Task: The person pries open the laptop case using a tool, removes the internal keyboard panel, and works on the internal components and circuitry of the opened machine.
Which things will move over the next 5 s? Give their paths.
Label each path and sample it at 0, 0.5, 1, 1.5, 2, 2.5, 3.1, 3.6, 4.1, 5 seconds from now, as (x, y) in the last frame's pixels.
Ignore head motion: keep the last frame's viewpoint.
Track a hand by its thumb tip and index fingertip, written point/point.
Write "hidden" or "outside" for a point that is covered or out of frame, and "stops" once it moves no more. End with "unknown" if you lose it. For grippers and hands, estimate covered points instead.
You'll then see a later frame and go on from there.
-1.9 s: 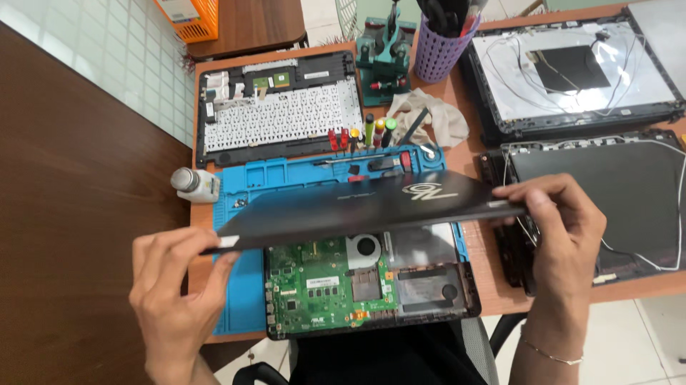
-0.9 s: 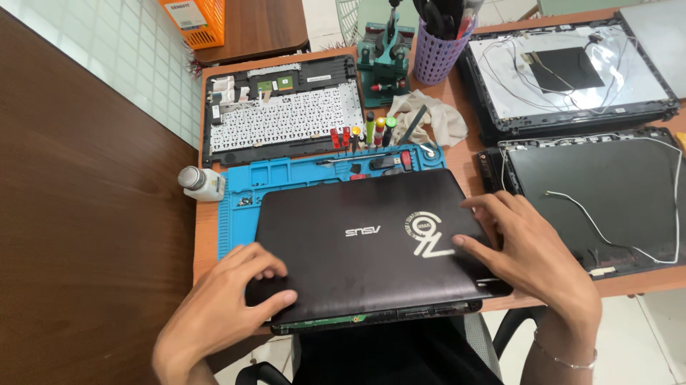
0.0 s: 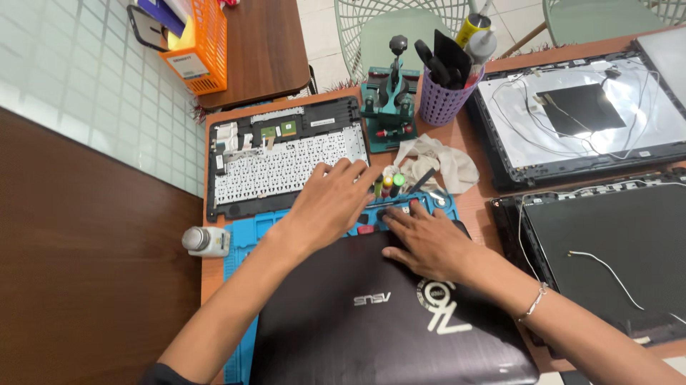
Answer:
black ASUS laptop lid with screen: (381, 310) (381, 310) (381, 310) (381, 310) (381, 310) (381, 310) (379, 316) (378, 312) (375, 297) (359, 201)
lime green screwdriver with black cap: (378, 187) hidden hidden hidden (362, 203) (340, 272) outside outside (357, 380) (328, 183)
left hand: (370, 199)/(378, 171) (376, 195)/(377, 177) (372, 193)/(371, 178) (370, 191)/(367, 177) (360, 204)/(352, 190) (343, 268)/(337, 247) outside/(400, 381) outside outside/(383, 371) (349, 180)/(345, 175)
right hand: (387, 255)/(391, 218) (375, 247)/(384, 216) (374, 246)/(381, 217) (374, 248)/(380, 219) (387, 258)/(387, 222) (426, 347)/(412, 261) (529, 302)/(505, 267) (464, 323)/(469, 301) (465, 315)/(464, 295) (461, 310)/(467, 277)

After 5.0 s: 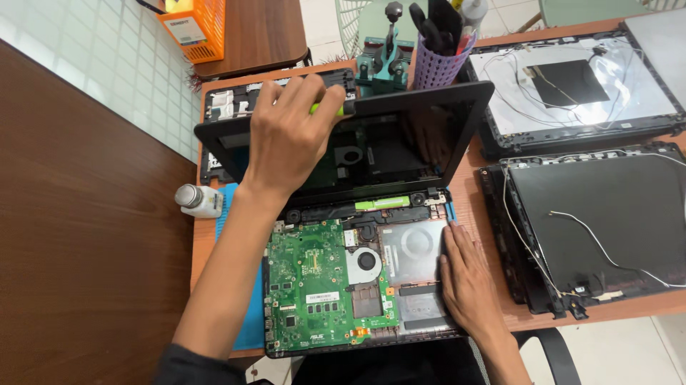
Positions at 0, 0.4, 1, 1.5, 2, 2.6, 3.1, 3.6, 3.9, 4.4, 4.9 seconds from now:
lime green screwdriver with black cap: (318, 109) (315, 103) (292, 145) (294, 117) (295, 118) (267, 216) (278, 242) (274, 248) (275, 240) (279, 237) (279, 236)
left hand: (339, 107)/(335, 96) (342, 109)/(332, 90) (313, 134)/(318, 111) (312, 118)/(317, 83) (310, 118)/(316, 79) (278, 220)/(276, 201) (295, 244)/(289, 231) (285, 251)/(282, 240) (290, 244)/(282, 227) (290, 237)/(288, 227) (290, 237)/(287, 225)
right hand: (443, 259)/(450, 228) (436, 261)/(446, 229) (371, 249)/(384, 211) (371, 251)/(383, 212) (371, 252)/(382, 213) (360, 253)/(360, 215) (327, 254)/(322, 222) stops

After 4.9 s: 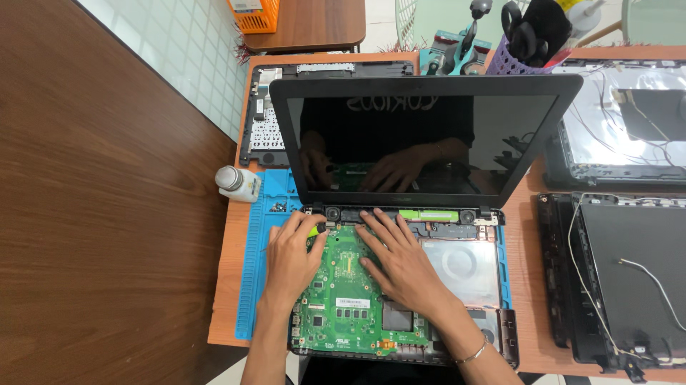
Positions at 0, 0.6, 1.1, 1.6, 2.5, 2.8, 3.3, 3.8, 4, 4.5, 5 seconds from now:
lime green screwdriver with black cap: (313, 231) (299, 232) (352, 260) (349, 262) (373, 237) (380, 242) (381, 244) (389, 251) (390, 255) (392, 256) (400, 259)
left hand: (324, 234)/(322, 221) (310, 232)/(309, 223) (357, 265)/(359, 252) (354, 267)/(360, 254) (375, 235)/(372, 232) (383, 240)/(381, 238) (387, 244)/(382, 241) (394, 257)/(392, 250) (396, 263)/(394, 253) (396, 265)/(396, 255) (405, 269)/(400, 256)
right hand: (361, 262)/(358, 226) (402, 257)/(394, 229) (390, 264)/(388, 256) (402, 261)/(397, 255) (403, 261)/(401, 243) stops

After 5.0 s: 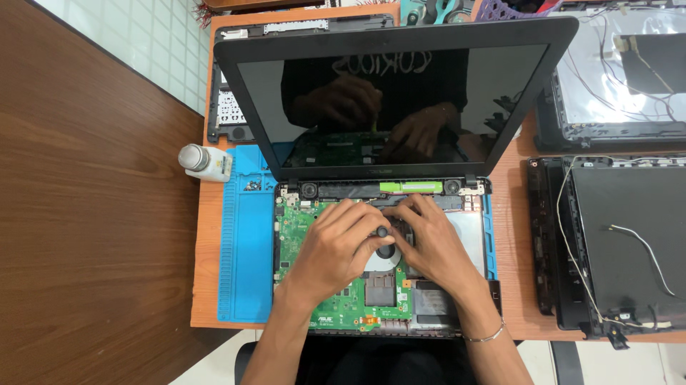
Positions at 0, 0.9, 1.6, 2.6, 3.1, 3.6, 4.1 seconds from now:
lime green screwdriver with black cap: (382, 231) (360, 217) (381, 228) (380, 228) (377, 230) hidden hidden
left hand: (388, 241)/(382, 228) (354, 228)/(386, 197) (392, 231)/(394, 210) (391, 236)/(381, 223) (393, 231)/(372, 230) (388, 226)/(394, 215) (380, 226)/(389, 223)

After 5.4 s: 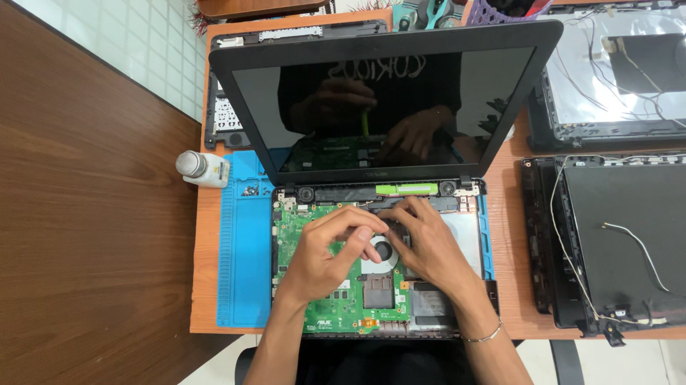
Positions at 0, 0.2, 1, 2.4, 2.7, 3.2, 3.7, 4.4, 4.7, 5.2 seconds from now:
left hand: (369, 231)/(379, 233) (377, 243)/(364, 233) (370, 235)/(375, 226) (374, 238)/(372, 226) (374, 238)/(372, 225) (373, 238)/(371, 226) (373, 238)/(371, 225) (372, 236)/(370, 224) (373, 237)/(369, 225) (364, 231)/(376, 223)
right hand: (387, 234)/(382, 216) (387, 234)/(383, 216) (386, 234)/(382, 213) (382, 225)/(383, 214) (381, 221)/(384, 215) (379, 225)/(385, 219) (378, 222)/(382, 217) (382, 226)/(387, 220) stops

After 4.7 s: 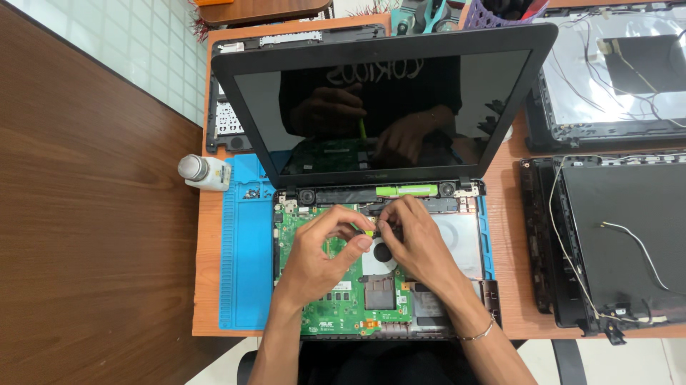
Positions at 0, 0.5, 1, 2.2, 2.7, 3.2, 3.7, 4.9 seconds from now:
lime green screwdriver with black cap: (368, 233) (367, 230) (364, 232) (361, 232) (358, 231) (304, 234) (209, 225) (219, 219)
left hand: (370, 239)/(367, 228) (362, 234)/(374, 226) (368, 242)/(361, 227) (363, 239)/(352, 230) (357, 238)/(348, 228) (291, 234)/(290, 227) (186, 239)/(195, 225) (196, 231)/(211, 219)
right hand: (381, 226)/(386, 222) (382, 226)/(381, 213) (391, 229)/(378, 216) (393, 228)/(378, 217) (392, 226)/(379, 217) (378, 226)/(373, 214) (321, 230)/(317, 215) (274, 221)/(265, 193)

